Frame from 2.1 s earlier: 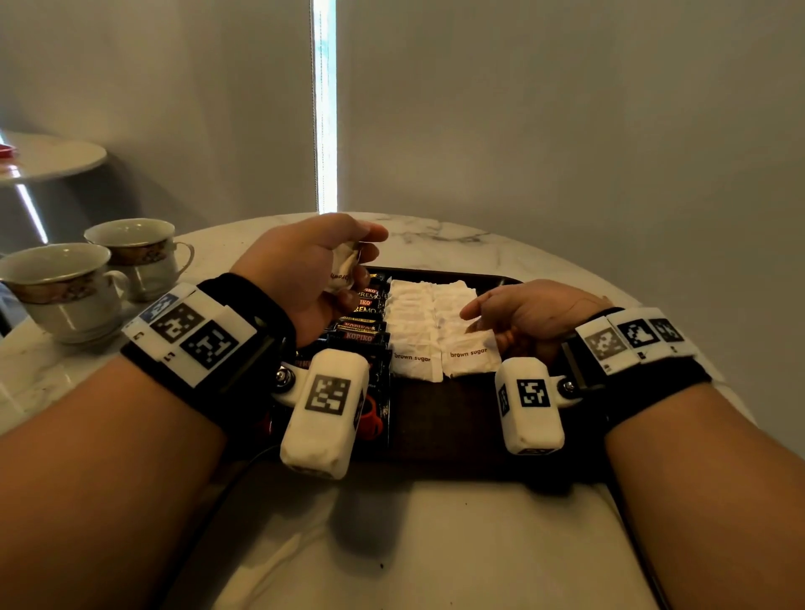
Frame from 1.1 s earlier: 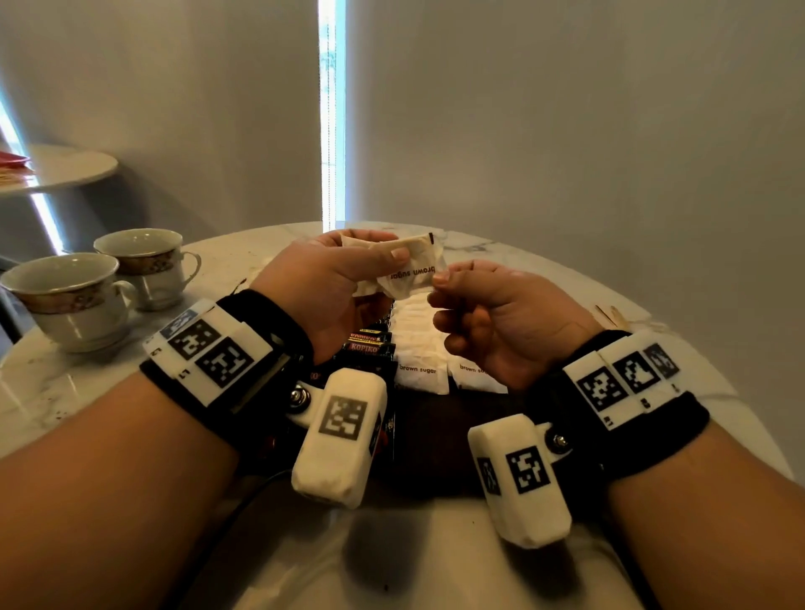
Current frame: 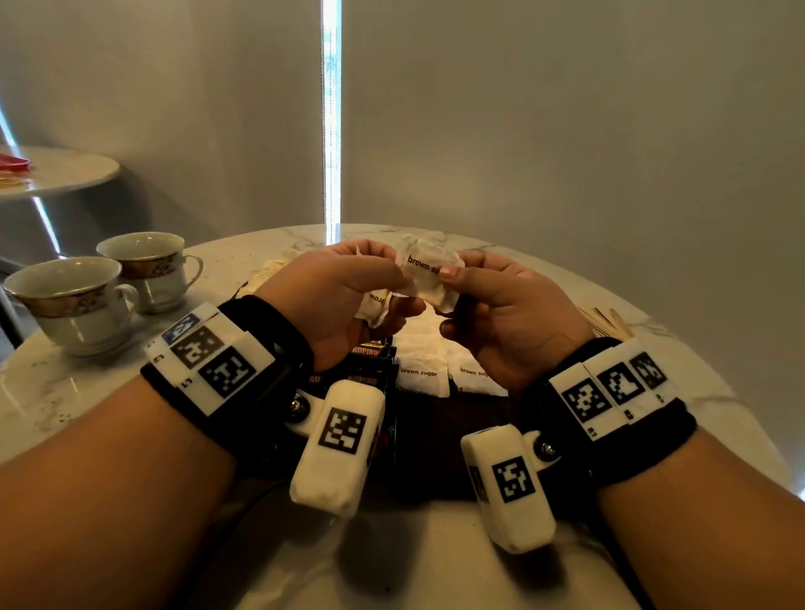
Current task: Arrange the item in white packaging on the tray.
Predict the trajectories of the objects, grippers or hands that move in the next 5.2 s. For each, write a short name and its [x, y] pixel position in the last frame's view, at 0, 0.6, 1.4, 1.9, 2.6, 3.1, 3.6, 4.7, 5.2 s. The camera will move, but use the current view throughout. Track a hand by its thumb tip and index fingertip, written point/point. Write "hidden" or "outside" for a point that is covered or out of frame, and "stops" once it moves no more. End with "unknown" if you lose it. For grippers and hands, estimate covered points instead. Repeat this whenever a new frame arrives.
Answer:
white brown sugar packet: [428, 273] [421, 302] [447, 338] [426, 378] [424, 385] stops
white brown sugar packet: [374, 306] [369, 303] [353, 283] [352, 284] [360, 278] [409, 256] [438, 269] [427, 277] [430, 282]
left hand: [408, 287]/[401, 268] [413, 268]/[405, 275] [381, 246]/[394, 259] [381, 245]/[397, 257] [355, 257]/[401, 231] [402, 251]/[387, 242] [415, 299]/[414, 273] [399, 264]/[399, 263] [404, 269]/[401, 266]
right hand: [438, 275]/[434, 267] [437, 285]/[445, 283] [456, 326]/[449, 302] [452, 368]/[437, 346] [457, 336]/[441, 321] [446, 283]/[443, 284] [459, 270]/[468, 263] [505, 352]/[514, 356] [508, 374]/[512, 375]

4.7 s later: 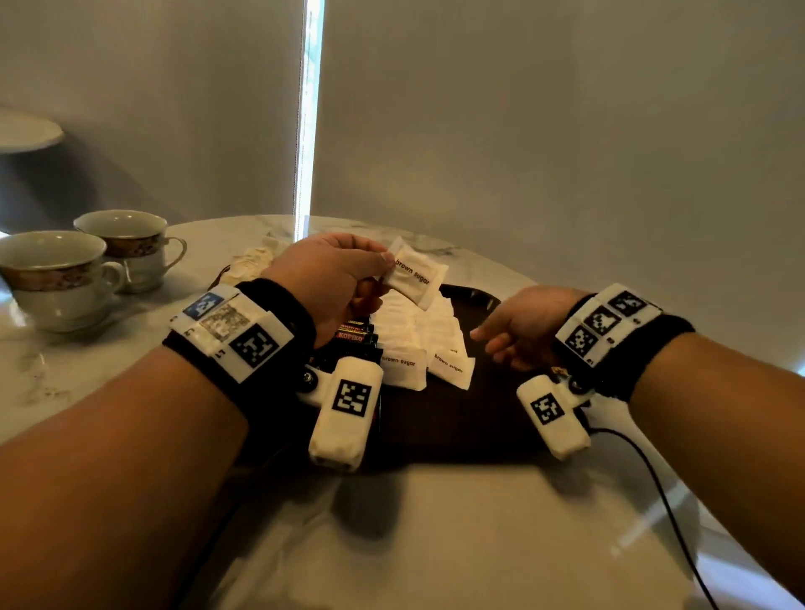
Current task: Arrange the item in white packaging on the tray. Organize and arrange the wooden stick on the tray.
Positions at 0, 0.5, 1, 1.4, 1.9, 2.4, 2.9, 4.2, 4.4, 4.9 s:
white brown sugar packet: [415, 273] [418, 278] [423, 285] [443, 302] [453, 365] [455, 369] [451, 369] [430, 342] stops
left hand: [389, 261]/[390, 259] [394, 265]/[392, 263] [400, 273]/[397, 267] [404, 268]/[400, 263] [392, 252]/[386, 253] [386, 247]/[381, 249] [383, 246]/[376, 248] [369, 242]/[364, 243] [368, 242]/[361, 243] [365, 238]/[356, 239]
right hand: [473, 343]/[480, 347] [474, 363]/[478, 363] [461, 322]/[465, 326] [457, 305]/[453, 295] [473, 361]/[461, 357] [464, 342]/[464, 344] [458, 349]/[452, 350] [430, 261]/[445, 290] [429, 260]/[445, 286] [444, 286]/[458, 327]

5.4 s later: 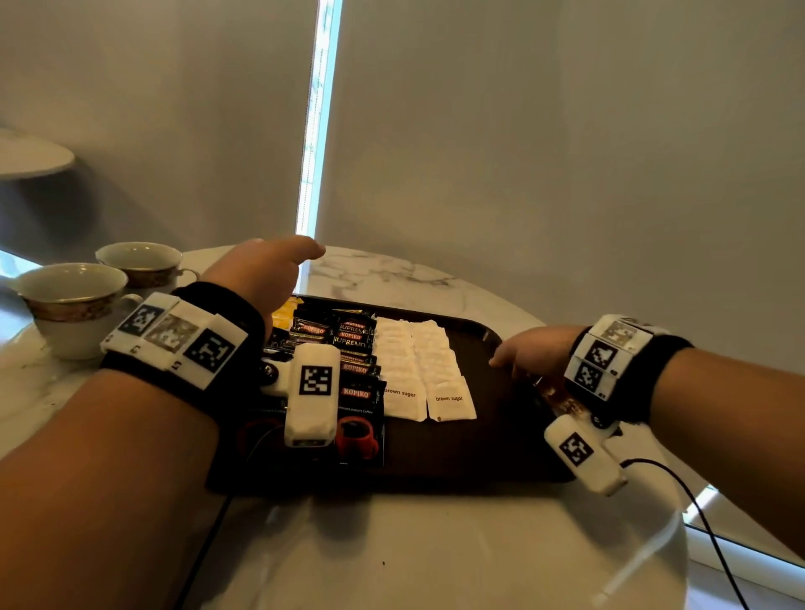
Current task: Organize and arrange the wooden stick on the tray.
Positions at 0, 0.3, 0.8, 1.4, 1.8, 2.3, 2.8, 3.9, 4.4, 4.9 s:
bundle of wooden stir sticks: hidden hidden hidden hidden [530, 364] [530, 364] [531, 363] [495, 297] [382, 324] [406, 281]
left hand: [344, 261]/[320, 258] [317, 265]/[304, 272] [306, 242]/[293, 258] [354, 248]/[349, 255] [362, 255]/[356, 260] [368, 264]/[360, 267] [366, 264]/[359, 267] [380, 258]/[370, 267] [406, 282]/[419, 301] [442, 275]/[428, 282]
right hand: [494, 362]/[508, 378] [495, 359]/[509, 377] [479, 343]/[484, 364] [485, 354]/[489, 364] [533, 321]/[543, 327] [512, 376]/[543, 372] [511, 368]/[550, 367] [474, 290]/[469, 295] [379, 336]/[359, 322] [401, 360]/[391, 345]

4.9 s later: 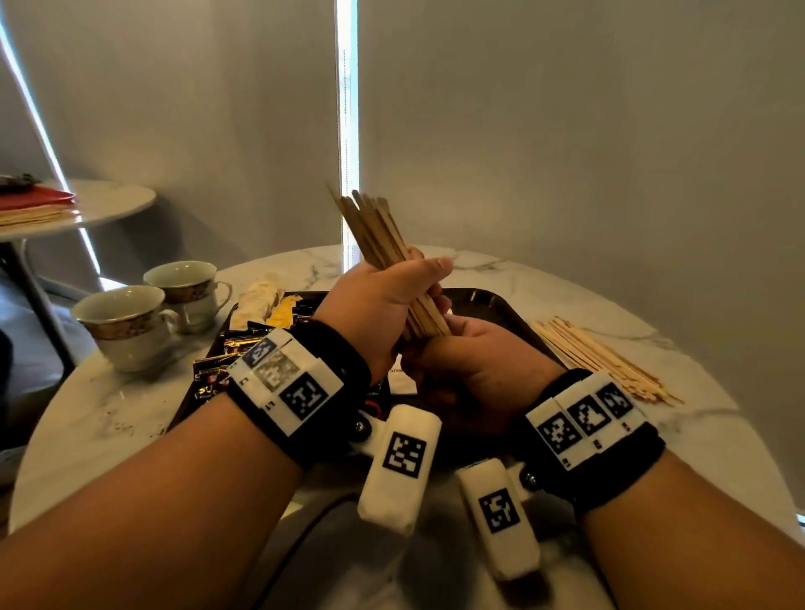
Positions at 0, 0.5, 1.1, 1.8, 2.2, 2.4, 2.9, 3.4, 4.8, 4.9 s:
bundle of wooden stir sticks: [396, 270] [403, 283] [384, 289] [392, 273] [405, 266] [435, 309] [458, 325] [454, 343] [378, 248] [371, 246]
left hand: [446, 260]/[432, 269] [449, 259]/[425, 280] [425, 245]/[404, 266] [436, 248]/[424, 269] [456, 265]/[438, 278] [482, 327]/[467, 326] [492, 341]/[488, 331] [495, 367]/[488, 347] [420, 217]/[411, 236] [413, 214]/[406, 231]
right hand: [407, 357]/[396, 342] [410, 324]/[395, 342] [404, 322]/[386, 346] [523, 248]/[406, 281] [503, 247]/[403, 291] [478, 247]/[445, 281] [449, 276]/[455, 292] [557, 240]/[454, 234] [508, 242]/[429, 306] [497, 247]/[414, 312]

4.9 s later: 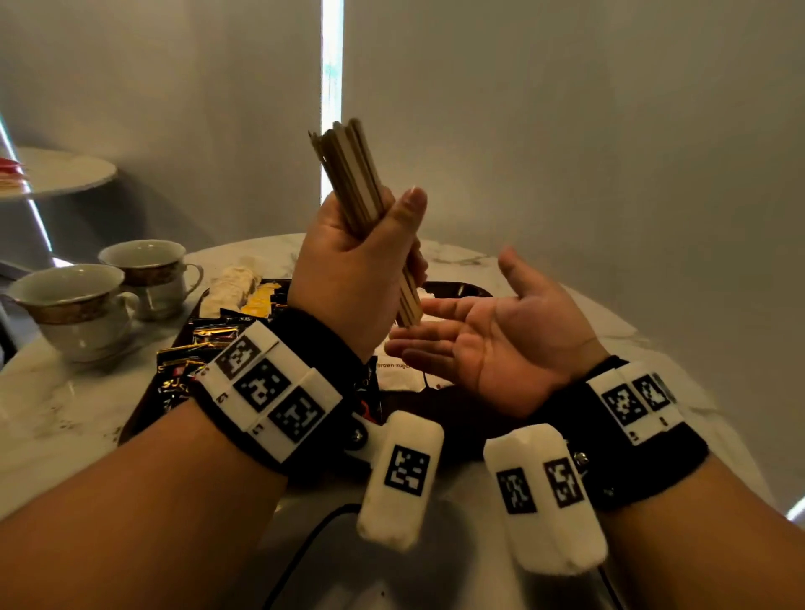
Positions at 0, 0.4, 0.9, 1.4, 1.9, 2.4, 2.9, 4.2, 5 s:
bundle of wooden stir sticks: [371, 224] [401, 248] [433, 269] [460, 328] [454, 340] [393, 229] [433, 260] [439, 325] [403, 240]
left hand: [416, 192]/[407, 212] [446, 235]/[428, 250] [477, 280]/[462, 278] [501, 346]/[493, 339] [496, 369]/[478, 353] [443, 209]/[429, 223] [480, 249]/[456, 263] [486, 337]/[473, 334] [459, 210]/[443, 239]
right hand: [499, 235]/[407, 303] [517, 228]/[397, 294] [504, 221]/[422, 291] [457, 273]/[470, 297] [594, 185]/[464, 226] [523, 226]/[417, 293] [516, 228]/[403, 294] [506, 246]/[426, 243] [515, 224]/[393, 294]

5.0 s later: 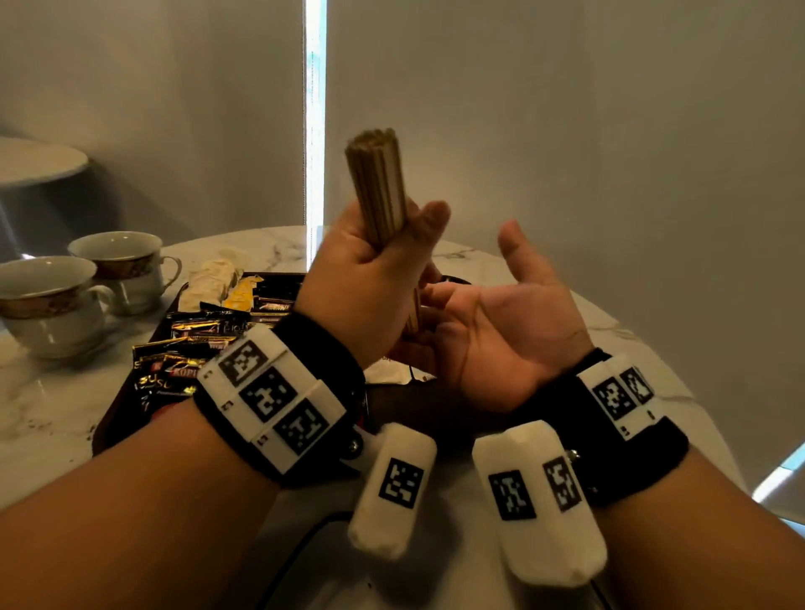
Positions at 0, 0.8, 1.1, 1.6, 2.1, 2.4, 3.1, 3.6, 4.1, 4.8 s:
bundle of wooden stir sticks: [389, 230] [395, 270] [383, 268] [458, 295] [443, 303] [443, 305] [439, 307] [448, 311] stops
bundle of wooden stir sticks: hidden [536, 356] [536, 356] [536, 356] [536, 356] [536, 356] [536, 356] [536, 356] [541, 338] [558, 284]
left hand: [444, 200]/[428, 230] [434, 226]/[437, 264] [430, 197]/[424, 248] [365, 200]/[370, 242] [363, 203]/[376, 247] stops
right hand: [500, 215]/[378, 286] [393, 321]/[388, 315] [404, 319]/[402, 322] [470, 320]/[485, 326] [455, 327]/[470, 327] [454, 319]/[471, 321] [464, 317]/[478, 320] [490, 293]/[505, 299] [531, 354]/[571, 340] [549, 290]/[561, 306]

